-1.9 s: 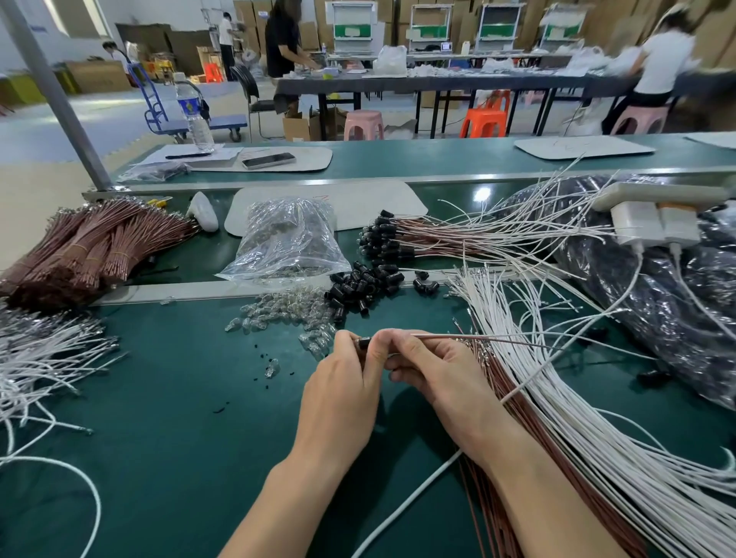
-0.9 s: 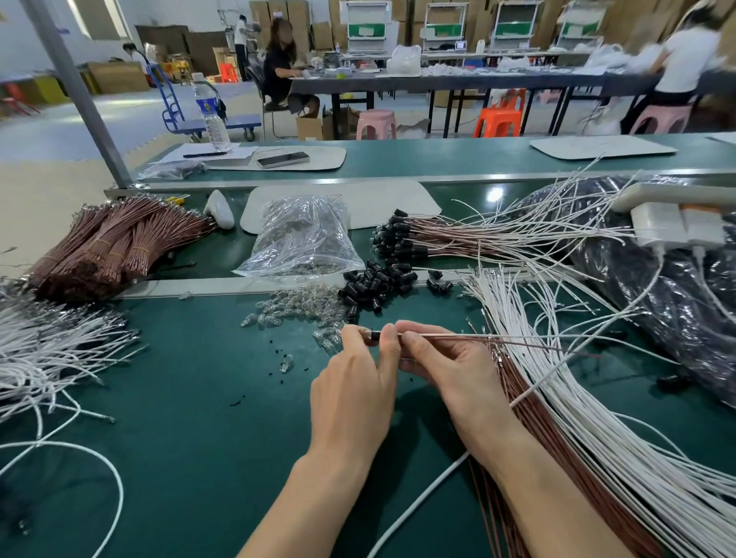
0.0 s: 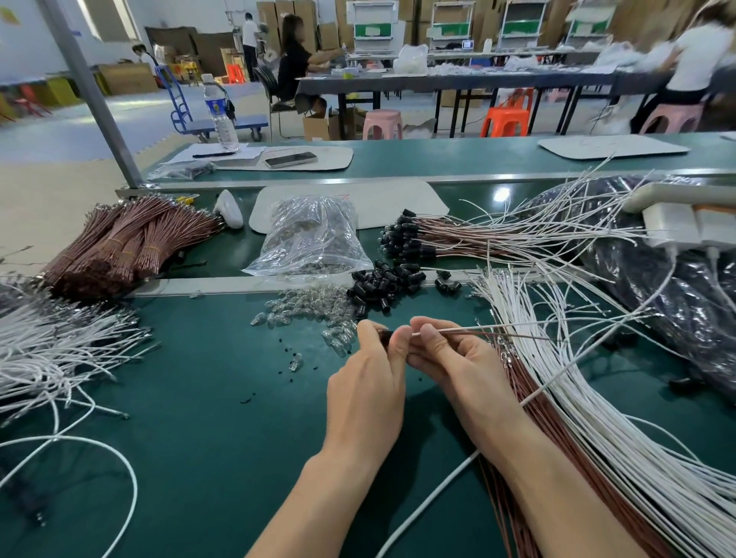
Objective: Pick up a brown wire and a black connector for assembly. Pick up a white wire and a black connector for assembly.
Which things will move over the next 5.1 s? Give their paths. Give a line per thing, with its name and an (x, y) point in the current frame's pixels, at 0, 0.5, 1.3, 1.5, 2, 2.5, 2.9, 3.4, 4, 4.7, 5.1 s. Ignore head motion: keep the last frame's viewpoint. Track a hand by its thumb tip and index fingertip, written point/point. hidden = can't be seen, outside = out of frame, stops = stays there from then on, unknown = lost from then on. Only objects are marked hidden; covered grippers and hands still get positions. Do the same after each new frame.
black connector with brown and white wires: (466, 330) (471, 328) (479, 326) (440, 306) (488, 221) hidden hidden hidden hidden hidden hidden
brown wire: hidden hidden hidden hidden hidden hidden hidden (469, 382) (457, 352) (456, 367) (400, 270)
black connector: hidden hidden hidden hidden hidden hidden (441, 285) (451, 272) (472, 308) hidden hidden
left hand: (404, 331)/(394, 346) (395, 319)/(431, 317) (387, 316)/(419, 321) (354, 302)/(367, 308) (425, 202)/(410, 196) (484, 355)/(453, 354) (461, 329)/(462, 336) (437, 317)/(444, 318) (431, 280)/(443, 286) (431, 306)/(436, 311) (325, 226)/(340, 225)
right hand: (424, 325)/(406, 323) (425, 328)/(404, 329) (422, 325)/(403, 322) (465, 302)/(453, 297) (514, 211)/(510, 227) (485, 267)/(471, 262) (436, 287)/(437, 275) (454, 274)/(442, 253) (470, 308)/(446, 300) (439, 328)/(435, 332) (482, 306)/(481, 284)

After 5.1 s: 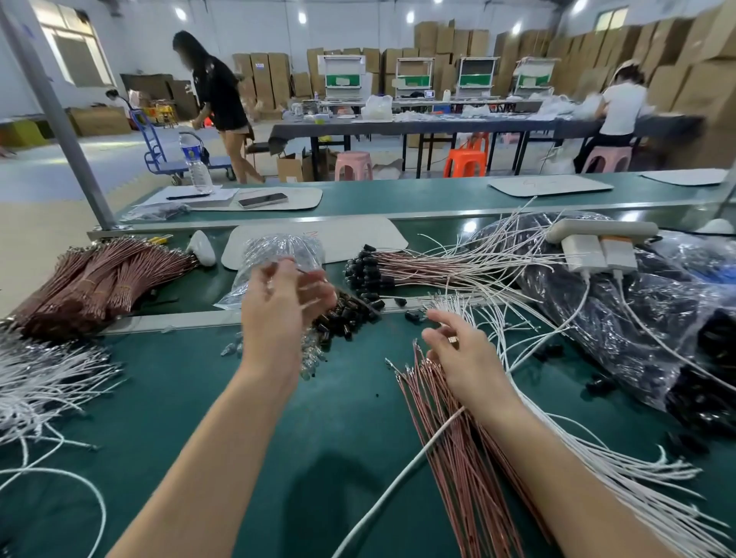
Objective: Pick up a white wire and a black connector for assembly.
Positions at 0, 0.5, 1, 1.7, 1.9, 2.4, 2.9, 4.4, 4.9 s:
brown wire: (351, 299) (336, 348) (302, 343) (316, 348) (329, 352) (367, 353) (462, 330) (445, 331) (434, 334)
black connector: hidden (376, 356) (400, 339) (394, 342) (392, 344) (387, 348) (447, 329) (420, 339) (410, 341)
white wire: hidden hidden hidden hidden hidden hidden hidden (324, 347) (280, 345)
left hand: (285, 263)/(298, 262) (312, 335)/(321, 334) (300, 334)/(308, 334) (326, 341)/(332, 343) (337, 345)/(341, 348) (361, 352)/(364, 344) (375, 348)/(374, 345) (260, 328)/(268, 333) (297, 337)/(308, 335)
right hand: (426, 328)/(426, 309) (373, 347)/(356, 342) (387, 345)/(399, 312) (390, 342)/(408, 305) (390, 346)/(402, 314) (385, 354)/(386, 330) (441, 329)/(448, 305) (419, 336)/(414, 310) (409, 347)/(402, 318)

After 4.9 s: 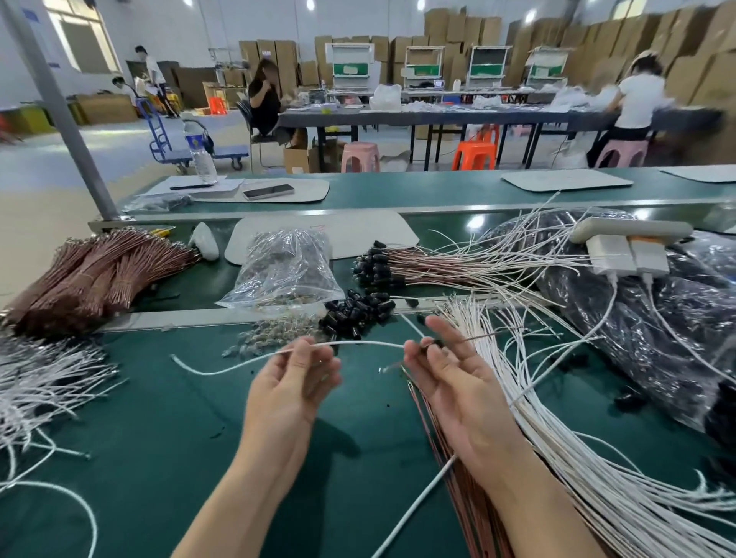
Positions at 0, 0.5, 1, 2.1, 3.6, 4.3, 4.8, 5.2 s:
brown wire: (454, 343) (472, 339) (472, 341) (446, 343) (383, 337) (424, 361) (447, 360) (446, 356)
black connector: (428, 350) (446, 338) (442, 337) (419, 349) (320, 344) (382, 368) (402, 366) (403, 368)
white wire: (287, 351) (302, 348) (296, 357) (295, 367) (366, 332) (407, 359) (422, 357) (423, 358)
left hand: (305, 343)/(317, 341) (299, 343)/(313, 342) (303, 346)/(321, 351) (335, 350)/(341, 354) (314, 346)/(322, 345) (377, 374)/(382, 367) (366, 368)/(374, 365) (365, 368)/(380, 372)
right hand: (426, 356)/(419, 324) (443, 347)/(446, 323) (436, 348)/(444, 324) (420, 354)/(417, 336) (522, 323)/(508, 327) (380, 365)/(366, 358) (400, 357)/(387, 356) (387, 374)/(385, 360)

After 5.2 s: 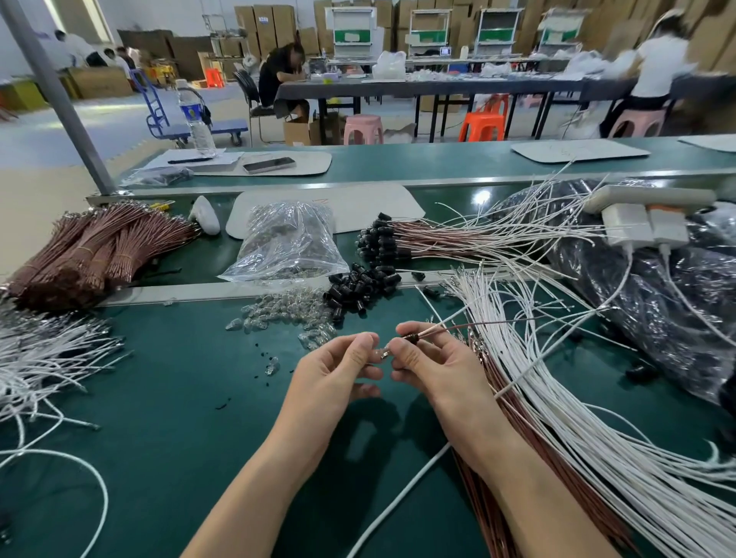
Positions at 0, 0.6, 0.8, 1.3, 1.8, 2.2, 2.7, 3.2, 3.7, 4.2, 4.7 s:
brown wire: (454, 327) (455, 324) (447, 317) (453, 313) (455, 313) (460, 312) (458, 312) (457, 323) stops
black connector: (409, 339) (406, 342) (410, 340) (410, 342) (405, 344) (409, 342) (409, 342) (430, 332) (431, 330) (426, 333) (423, 336)
white wire: (430, 329) (434, 330) (439, 322) (442, 318) (445, 319) (452, 316) (451, 315) (453, 322) stops
left hand: (371, 339)/(385, 343) (379, 350)/(389, 357) (381, 354)/(389, 358) (385, 358)/(399, 368) (382, 359)/(392, 368) (383, 360)/(389, 364) (382, 360)/(390, 363) (310, 347)/(302, 341) (388, 347)/(392, 348) (393, 356)/(389, 349) (391, 363)/(390, 353)
right hand: (393, 345)/(391, 331) (385, 352)/(393, 330) (388, 349)/(393, 333) (385, 351)/(392, 327) (385, 354)/(394, 316) (388, 352)/(401, 310) (387, 353)/(399, 311) (412, 341)/(416, 308) (414, 340)/(413, 309) (407, 342)/(407, 312) (401, 347)/(402, 324)

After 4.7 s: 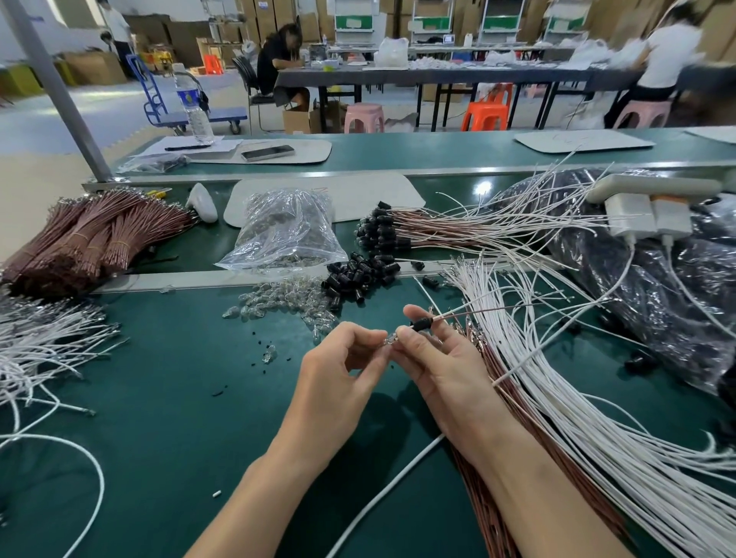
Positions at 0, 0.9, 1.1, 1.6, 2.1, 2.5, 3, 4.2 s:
brown wire: (458, 314) (453, 319) (454, 320) (455, 317) (461, 336) (467, 335) (465, 332) (458, 191)
black connector: (421, 324) (414, 329) (413, 329) (393, 328) (386, 337) (365, 336) (363, 340) (359, 211)
white wire: (449, 313) (442, 316) (444, 316) (438, 305) (444, 320) (456, 332) (457, 333) (452, 192)
left hand: (388, 351)/(387, 341) (385, 349)/(390, 336) (386, 348)/(392, 338) (382, 341)/(383, 328) (374, 347)/(381, 329) (387, 332)/(373, 351) (375, 335)/(367, 363) (359, 215)/(365, 213)
right hand: (398, 336)/(400, 313) (395, 338)/(387, 321) (397, 339)/(388, 320) (405, 321)/(389, 326) (398, 328)/(389, 327) (392, 330)/(388, 327) (397, 331)/(388, 335) (485, 185)/(469, 182)

